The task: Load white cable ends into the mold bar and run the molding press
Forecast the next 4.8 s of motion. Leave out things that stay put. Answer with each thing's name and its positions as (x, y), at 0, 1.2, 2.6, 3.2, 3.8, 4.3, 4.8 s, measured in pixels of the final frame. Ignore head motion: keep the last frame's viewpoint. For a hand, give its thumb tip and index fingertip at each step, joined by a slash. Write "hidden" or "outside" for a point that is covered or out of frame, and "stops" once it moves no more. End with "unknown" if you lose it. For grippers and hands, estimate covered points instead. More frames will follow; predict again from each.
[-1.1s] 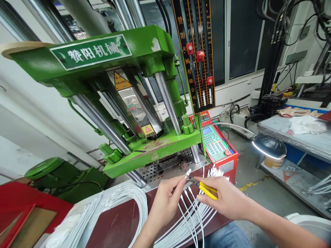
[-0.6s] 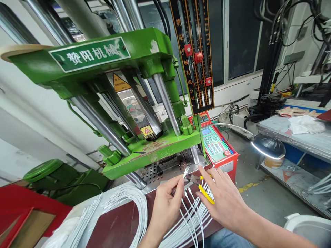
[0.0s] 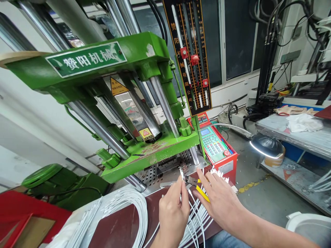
yellow-handled cutting pliers: (198, 187) (198, 186) (200, 187) (200, 196) (198, 198) (195, 192) (193, 193)
single white cable: (182, 175) (182, 175) (184, 181) (182, 185) (179, 186) stops
left hand: (184, 187)/(186, 175) (182, 186)/(185, 177) (181, 189)/(184, 185) (177, 194)/(180, 185) (175, 194)/(177, 186) stops
right hand: (196, 189)/(197, 169) (195, 193)/(192, 177) (201, 191)/(196, 175) (194, 202)/(205, 217) (191, 204)/(201, 217) (194, 196)/(192, 176) (189, 200)/(196, 201)

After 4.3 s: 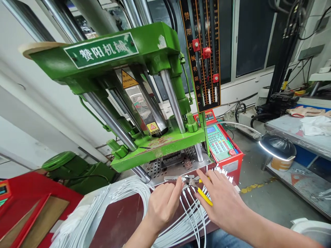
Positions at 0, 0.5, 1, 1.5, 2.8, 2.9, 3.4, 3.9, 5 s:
yellow-handled cutting pliers: (199, 187) (197, 189) (195, 188) (195, 185) (193, 186) (193, 186) (193, 188) (194, 197) (195, 222)
single white cable: (184, 180) (182, 180) (178, 181) (180, 180) (179, 182) (179, 183) (181, 183) (180, 188) (176, 204)
left hand: (179, 188)/(182, 179) (179, 189)/(181, 179) (179, 185)/(182, 203) (182, 187)/(180, 205) (180, 190)/(180, 200) (180, 190)/(180, 202) (180, 195)/(186, 193) (178, 197)/(186, 194) (165, 210)/(177, 213)
right hand: (198, 192)/(197, 172) (193, 195)/(200, 197) (193, 194)/(190, 175) (193, 188)/(192, 164) (191, 191)/(193, 166) (191, 192)/(193, 166) (190, 192)/(192, 170) (188, 204)/(195, 212) (206, 208)/outside

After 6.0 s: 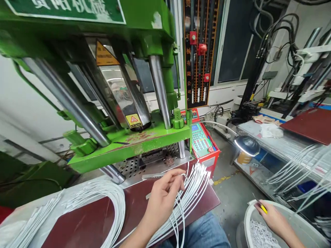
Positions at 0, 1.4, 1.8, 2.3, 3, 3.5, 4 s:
yellow-handled cutting pliers: hidden (206, 179) (204, 177) (200, 176) stops
single white cable: (184, 176) (195, 173) (195, 173) (194, 173) (192, 170) stops
left hand: (182, 178)/(185, 175) (194, 173)/(196, 177) (196, 172)/(195, 177) (194, 172)/(193, 180) (195, 171)/(193, 174) stops

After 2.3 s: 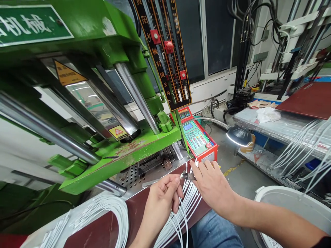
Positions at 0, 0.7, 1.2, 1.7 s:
left hand: (181, 177)/(182, 184) (180, 176)/(182, 178) stops
right hand: (192, 179)/(191, 162) (188, 181)/(190, 176) (186, 182)/(193, 184) (189, 179)/(191, 176)

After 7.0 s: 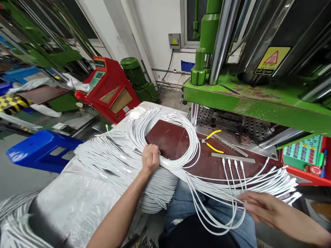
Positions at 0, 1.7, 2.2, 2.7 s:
looped bundle of white cables: (171, 164) (171, 171) (171, 168) (171, 174)
left hand: (156, 148)/(160, 156) (152, 159)/(157, 163) (157, 161)/(158, 163) (158, 168)/(162, 164)

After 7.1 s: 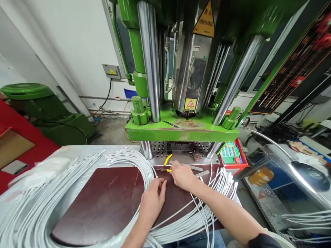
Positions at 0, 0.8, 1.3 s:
yellow-handled cutting pliers: (168, 165) (208, 122) (206, 122)
left hand: (165, 182)/(166, 183) (150, 180)/(150, 184) (181, 183)/(182, 181)
right hand: (172, 173)/(173, 172) (213, 132)/(213, 130) (209, 173)/(206, 171)

